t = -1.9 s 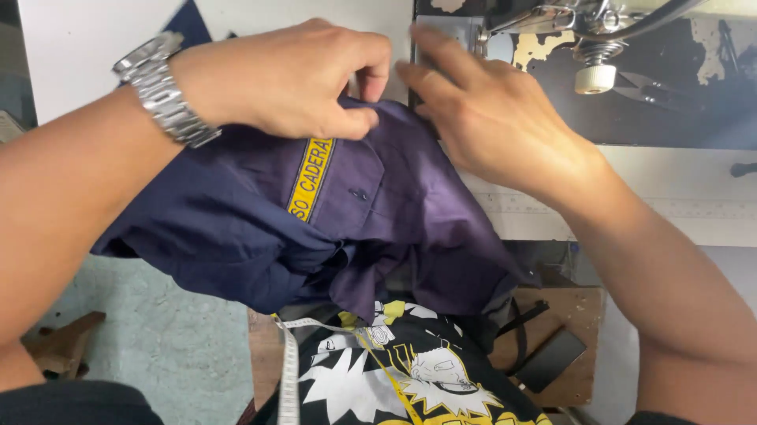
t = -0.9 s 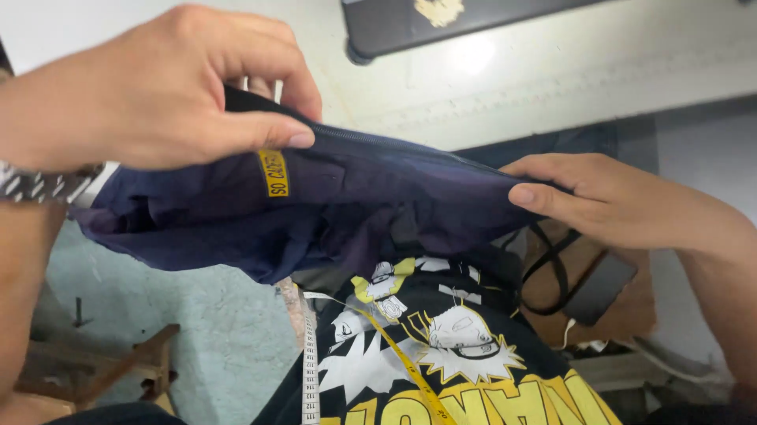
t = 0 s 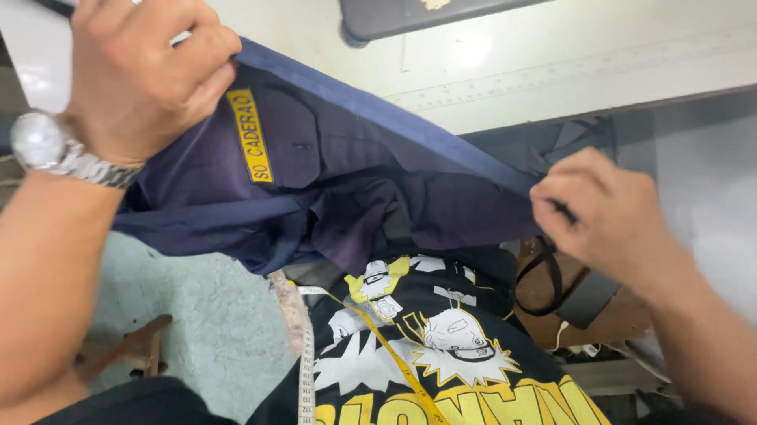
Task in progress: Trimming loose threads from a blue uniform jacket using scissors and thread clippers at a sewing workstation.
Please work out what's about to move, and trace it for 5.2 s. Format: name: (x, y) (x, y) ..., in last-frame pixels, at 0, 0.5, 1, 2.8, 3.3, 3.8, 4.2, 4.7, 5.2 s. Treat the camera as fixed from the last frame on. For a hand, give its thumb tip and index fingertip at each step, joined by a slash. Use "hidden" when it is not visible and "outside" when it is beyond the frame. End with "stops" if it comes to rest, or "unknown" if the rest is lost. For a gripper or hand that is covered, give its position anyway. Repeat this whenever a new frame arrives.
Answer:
navy blue uniform jacket: (319, 177) (314, 188) (328, 176) (114, 98) (123, 116) (148, 113) (153, 124) (140, 125) (145, 129)
metal thread clippers: outside outside outside outside outside outside (383, 137) (409, 96) (404, 94)
left hand: (214, 38)/(216, 53) (218, 90)/(215, 107) (251, 124)/(217, 58) (286, 34)/(285, 55) (300, 57)/(305, 76) (331, 80)/(323, 80) (329, 83)/(321, 40) (345, 69)/(345, 32) (335, 71)/(335, 22)
right hand: (539, 193)/(540, 197) (511, 186)/(506, 202) (585, 184)/(592, 166) (628, 41)/(635, 51) unknown

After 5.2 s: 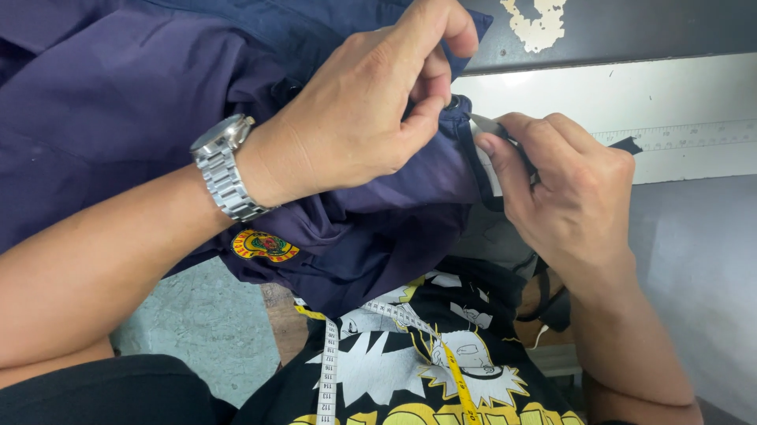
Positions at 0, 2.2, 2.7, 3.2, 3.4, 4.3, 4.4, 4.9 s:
navy blue uniform jacket: (237, 124) (282, 179) (278, 176) (282, 173) (289, 181) (279, 189) (283, 191) (274, 185)
metal thread clippers: (502, 133) (507, 216) (587, 226) (541, 179) (547, 177) (558, 171) (564, 177) (591, 176)
left hand: (435, 97)/(459, 53) (421, 94)/(430, 58) (441, 116)/(435, 105) (461, 139)/(448, 140) (453, 136)/(452, 143) (470, 145)/(466, 153) (469, 145)/(464, 151) (465, 144)/(459, 152)
right hand: (485, 133)/(500, 132) (466, 218)/(514, 233) (556, 236)/(564, 212) (502, 173)/(498, 168) (505, 169)/(501, 160) (513, 159)/(511, 156) (502, 166)/(515, 156) (523, 147)/(539, 152)

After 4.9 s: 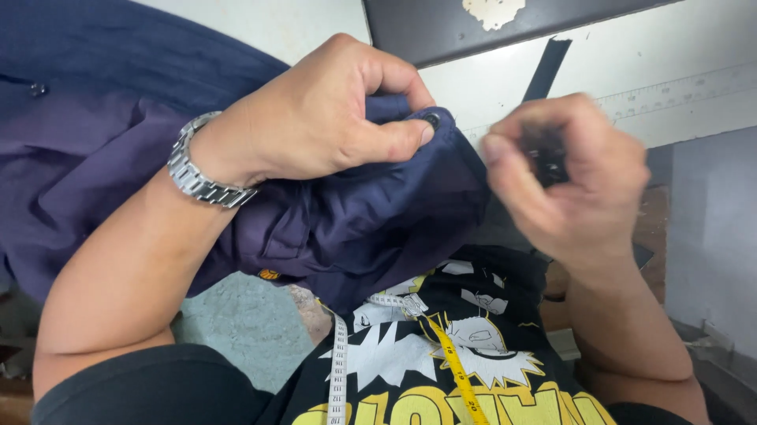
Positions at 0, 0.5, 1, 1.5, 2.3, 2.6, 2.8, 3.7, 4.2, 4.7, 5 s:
navy blue uniform jacket: (254, 195) (191, 156) (199, 157) (237, 210) (245, 219) (254, 226) (255, 226) (261, 220) (216, 148) (219, 153) (224, 158)
metal thread clippers: (544, 153) (509, 125) (494, 130) (496, 139) (481, 166) (483, 168) (481, 167) (549, 149) (502, 134) (494, 140) (477, 160)
left hand: (431, 134)/(427, 142) (447, 125)/(420, 117) (412, 112)/(415, 132) (429, 141)/(418, 139) (431, 138)/(423, 120) (432, 137)/(423, 117) (431, 136)/(423, 119) (432, 137)/(431, 113) (435, 124)/(413, 97) (421, 126)/(417, 138) (401, 129)/(401, 146)
right hand: (493, 129)/(508, 132) (457, 134)/(473, 144) (453, 142)/(478, 159) (454, 136)/(452, 134) (451, 164)/(448, 151) (450, 165)/(451, 154) (449, 165)/(451, 154) (513, 138)/(518, 132) (449, 146)/(455, 145) (440, 144)/(444, 143) (436, 150)/(437, 147)

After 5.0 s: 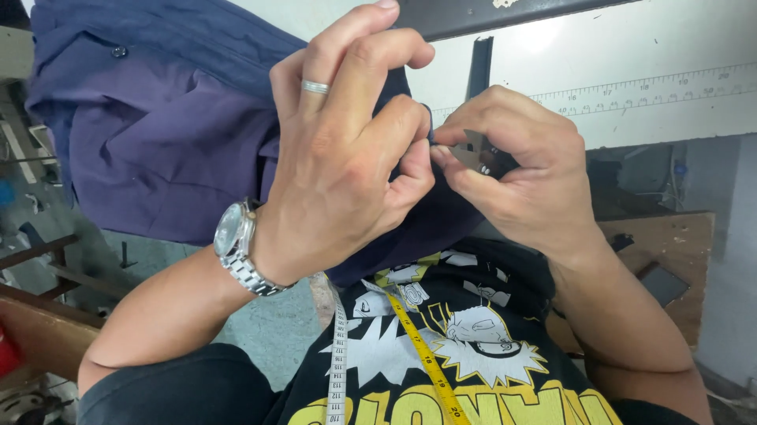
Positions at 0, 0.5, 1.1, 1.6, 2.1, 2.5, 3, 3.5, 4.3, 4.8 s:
navy blue uniform jacket: (231, 148) (236, 135) (213, 123) (242, 191) (248, 195) (255, 202) (267, 196) (270, 195) (220, 138) (216, 132)
metal thread clippers: (481, 157) (485, 133) (477, 133) (530, 157) (470, 160) (468, 154) (476, 154) (469, 152) (531, 153) (511, 133)
left hand: (404, 124)/(403, 141) (404, 130)/(402, 134) (386, 127)/(380, 65) (419, 133)/(423, 132) (421, 125)/(426, 134) (427, 127)/(428, 140) (429, 122)/(432, 134) (427, 122)/(438, 132) (446, 130)/(447, 136) (449, 136)/(433, 68)
right hand: (441, 146)/(441, 142) (437, 141)/(440, 145) (427, 142)/(430, 144) (463, 160)/(477, 128) (437, 168)/(460, 170) (444, 159)/(456, 165) (444, 161)/(460, 160) (445, 158)/(457, 170) (483, 149)/(493, 138) (465, 143)/(476, 145)

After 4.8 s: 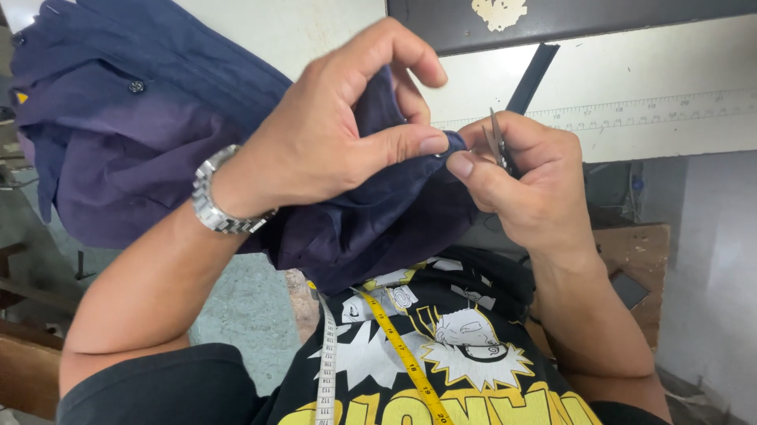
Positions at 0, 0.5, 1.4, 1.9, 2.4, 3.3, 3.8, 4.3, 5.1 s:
navy blue uniform jacket: (213, 136) (234, 134) (223, 143) (227, 141) (234, 138) (238, 139) (242, 138) (238, 160) (226, 180)
metal thread clippers: (499, 146) (511, 141) (485, 175) (491, 173) (495, 175) (488, 176) (482, 171) (511, 190) (473, 177)
left hand: (447, 147)/(433, 82) (448, 157)/(431, 154) (440, 145)/(429, 149) (435, 145)/(430, 146) (441, 148)/(440, 143) (440, 145)/(436, 147) (446, 156)/(440, 149) (427, 176)/(422, 159) (407, 156)/(392, 183)
right hand: (456, 155)/(467, 157) (472, 150)/(473, 161) (462, 171)/(460, 165) (468, 168)/(465, 164) (472, 169)/(468, 164) (464, 171)/(462, 167) (458, 169)/(461, 179) (451, 191)/(470, 142) (438, 182)/(438, 182)

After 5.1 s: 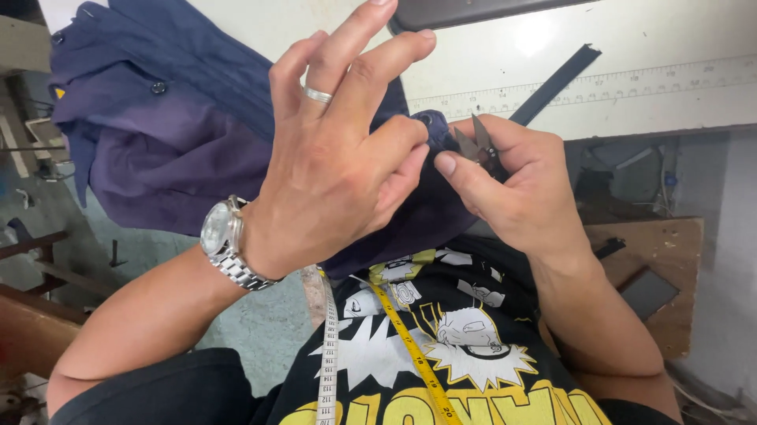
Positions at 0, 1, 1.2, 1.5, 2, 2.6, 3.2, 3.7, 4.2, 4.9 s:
navy blue uniform jacket: (231, 148) (230, 147) (229, 135) (245, 145) (257, 137) (262, 144) (268, 145) (272, 147) (275, 148) (278, 150)
metal thread clippers: (483, 151) (457, 161) (459, 155) (475, 193) (451, 185) (455, 190) (444, 195) (447, 195) (452, 201) (442, 197)
left hand: (411, 125)/(395, 152) (406, 160)/(405, 144) (411, 171)/(405, 169) (407, 172)/(410, 164) (404, 165)/(409, 158) (405, 173)/(408, 161) (406, 180)/(409, 163) (407, 180)/(408, 166) (412, 183)/(416, 177) (415, 182)/(415, 174)
right hand: (445, 156)/(446, 157) (435, 166)/(433, 166) (433, 159)/(432, 148) (446, 192)/(449, 182) (434, 184)/(439, 178) (438, 185)/(444, 186) (429, 190)/(437, 185) (435, 191)/(445, 194) (436, 195)/(446, 195) (434, 196)/(440, 200)

